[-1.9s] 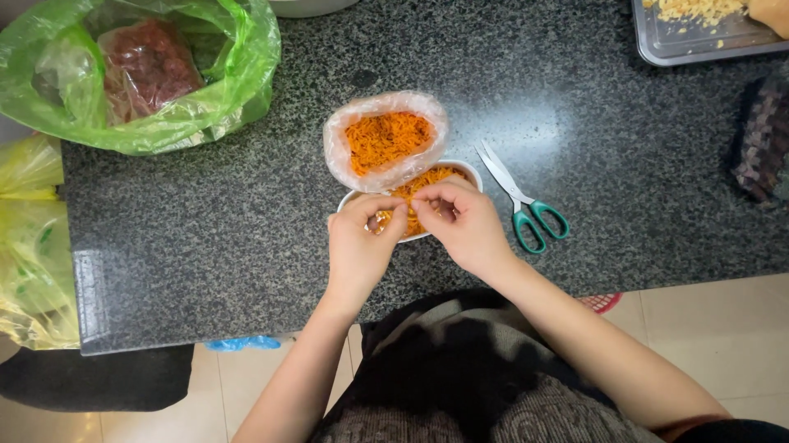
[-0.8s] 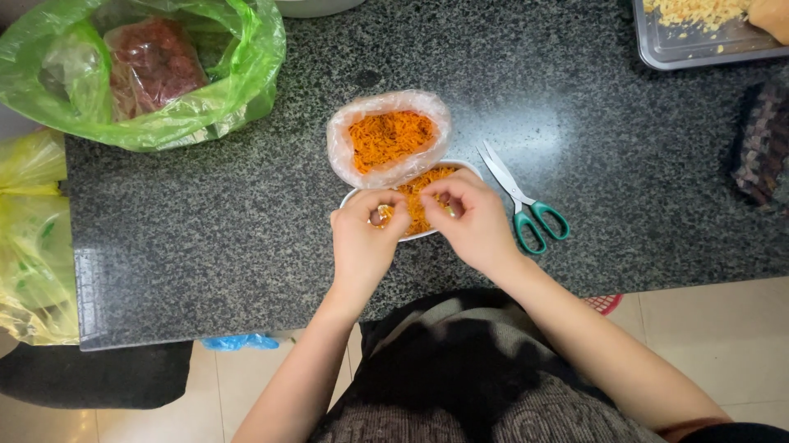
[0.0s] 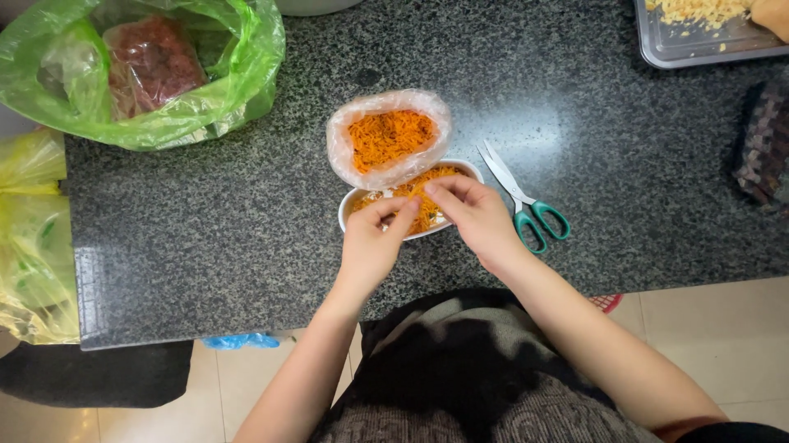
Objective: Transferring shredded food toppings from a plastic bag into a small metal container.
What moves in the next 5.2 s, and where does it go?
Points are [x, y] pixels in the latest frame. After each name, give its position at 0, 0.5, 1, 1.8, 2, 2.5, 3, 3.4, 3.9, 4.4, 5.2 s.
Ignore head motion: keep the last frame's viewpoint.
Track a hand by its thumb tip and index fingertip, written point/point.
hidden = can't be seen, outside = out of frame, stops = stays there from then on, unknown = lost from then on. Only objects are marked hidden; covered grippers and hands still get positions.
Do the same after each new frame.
pinch of orange shredded food: [422, 193] [411, 200] [413, 211] [411, 206] [415, 207] [440, 190] [420, 200] [417, 205] [425, 200] [444, 175] hidden
left hand: [416, 210]/[419, 204] [405, 205]/[409, 200] [404, 211]/[414, 208] [406, 207]/[412, 206] [414, 212]/[413, 209] [386, 213]/[388, 206] [407, 204]/[409, 201] [411, 207]/[411, 203] [413, 212]/[412, 208] [409, 199]/[405, 197] [414, 186]/[410, 168]
right hand: [431, 191]/[424, 188] [420, 203]/[415, 192] [449, 189]/[448, 182] [417, 209]/[416, 204] [417, 209]/[419, 203] [438, 197]/[442, 189] [429, 208]/[431, 198] [422, 215]/[424, 204] [436, 202]/[436, 195] [449, 178]/[449, 178] [481, 175]/[475, 164]

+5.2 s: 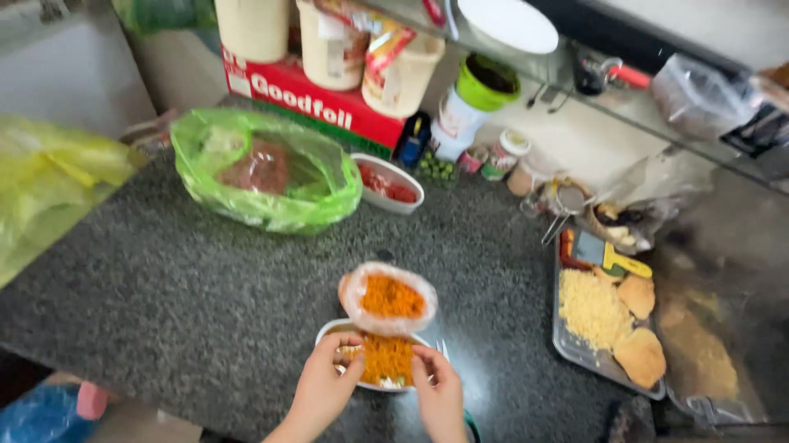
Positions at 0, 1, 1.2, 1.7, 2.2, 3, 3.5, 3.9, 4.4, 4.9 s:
pinch of orange shredded food: hidden hidden hidden hidden hidden [416, 296] [407, 281] [381, 308] [363, 370] [352, 390]
left hand: [357, 363]/[357, 345] [338, 324]/[335, 307] [339, 321]/[336, 305] [344, 383]/[336, 364] [353, 345]/[352, 331] [340, 374]/[343, 357] [335, 383]/[339, 368] [329, 387]/[333, 370] [342, 392]/[348, 382] [347, 399]/[350, 388]
right hand: [416, 365]/[413, 353] outside outside [446, 126]/[474, 89] [411, 327]/[411, 315] [412, 297]/[419, 300] [404, 286]/[410, 282] [384, 311]/[387, 309] [360, 371]/[360, 362] [349, 395]/[351, 384]

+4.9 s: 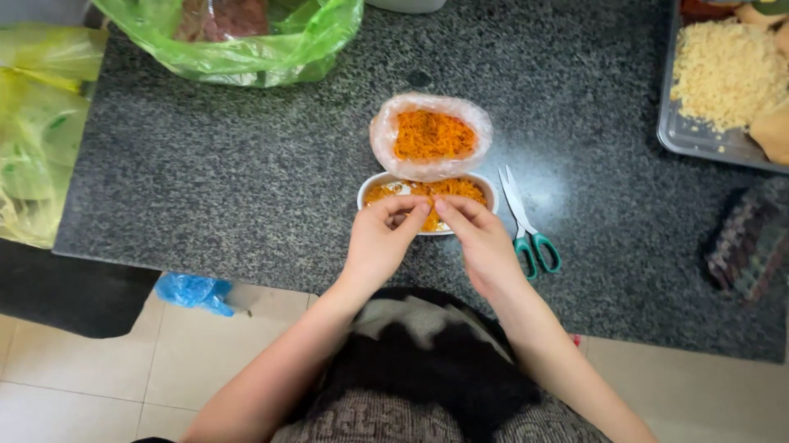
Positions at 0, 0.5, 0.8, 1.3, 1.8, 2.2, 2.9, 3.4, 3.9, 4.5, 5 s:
pinch of orange shredded food: [433, 201] [429, 203] [430, 208] [453, 202] [440, 201] [432, 207] [454, 200] [453, 187] [458, 170] [463, 149] [463, 131]
left hand: [426, 209]/[427, 202] [422, 209]/[424, 207] [429, 214]/[429, 213] [410, 203]/[410, 202] [426, 213]/[429, 203] [423, 212]/[425, 209] [422, 218]/[421, 216] [409, 214]/[406, 208] [406, 214]/[409, 204] [414, 214]/[413, 195] [405, 218]/[406, 203]
right hand: [434, 201]/[433, 194] [429, 213]/[432, 198] [432, 211]/[433, 207] [457, 204]/[453, 199] [446, 206]/[446, 198] [435, 215]/[435, 206] [461, 202]/[461, 201] [454, 193]/[456, 188] [458, 163]/[466, 163] [459, 158]/[465, 147] [459, 137]/[466, 131]

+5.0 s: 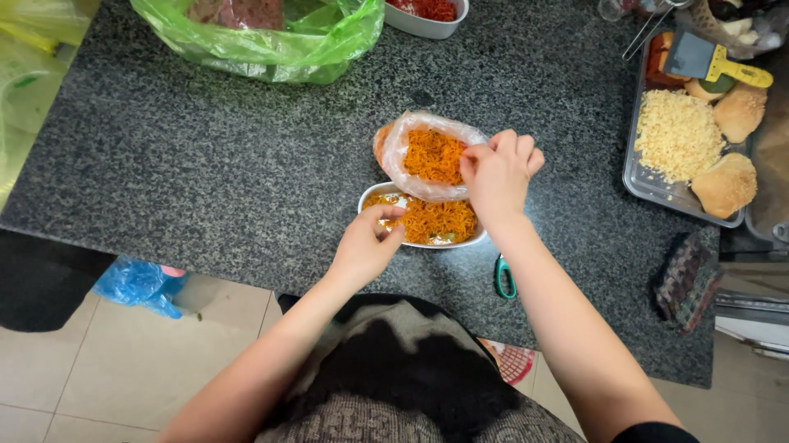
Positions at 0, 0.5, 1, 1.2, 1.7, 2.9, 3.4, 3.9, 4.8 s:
pinch of orange shredded food: [465, 155] [450, 191] [435, 204] [431, 209] [439, 199] [431, 199] [424, 204] [422, 207] [439, 204]
left hand: [403, 230]/[405, 216] [417, 215]/[424, 205] [419, 210]/[420, 207] [415, 213]/[417, 211] [400, 223]/[404, 209] [414, 207]/[420, 196] [418, 217]/[419, 211] [414, 217]/[417, 210] [397, 214]/[400, 203]
right hand: [461, 160]/[468, 155] [452, 190]/[451, 187] [442, 209]/[439, 204] [440, 216]/[443, 210] [438, 201]/[441, 199] [437, 207]/[433, 205] [425, 209]/[423, 207] [423, 217]/[423, 214] [441, 209]/[445, 206]

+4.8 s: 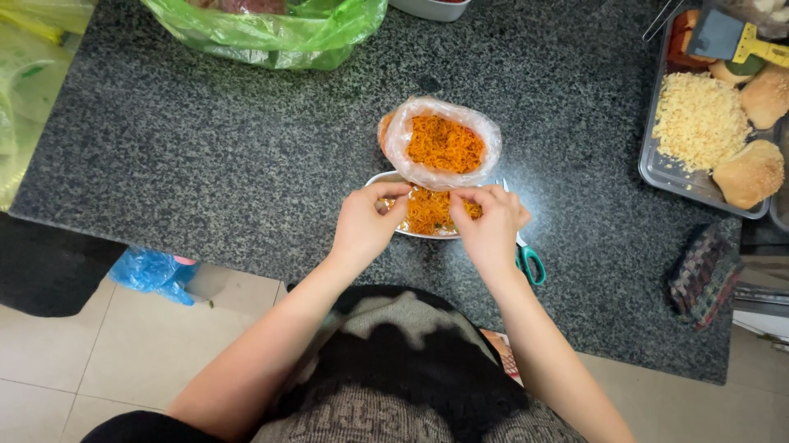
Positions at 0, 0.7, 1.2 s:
pinch of orange shredded food: [449, 194] [422, 124] [423, 125]
right hand: [451, 199]/[455, 196] [422, 134]/[432, 128] [419, 135]/[431, 129]

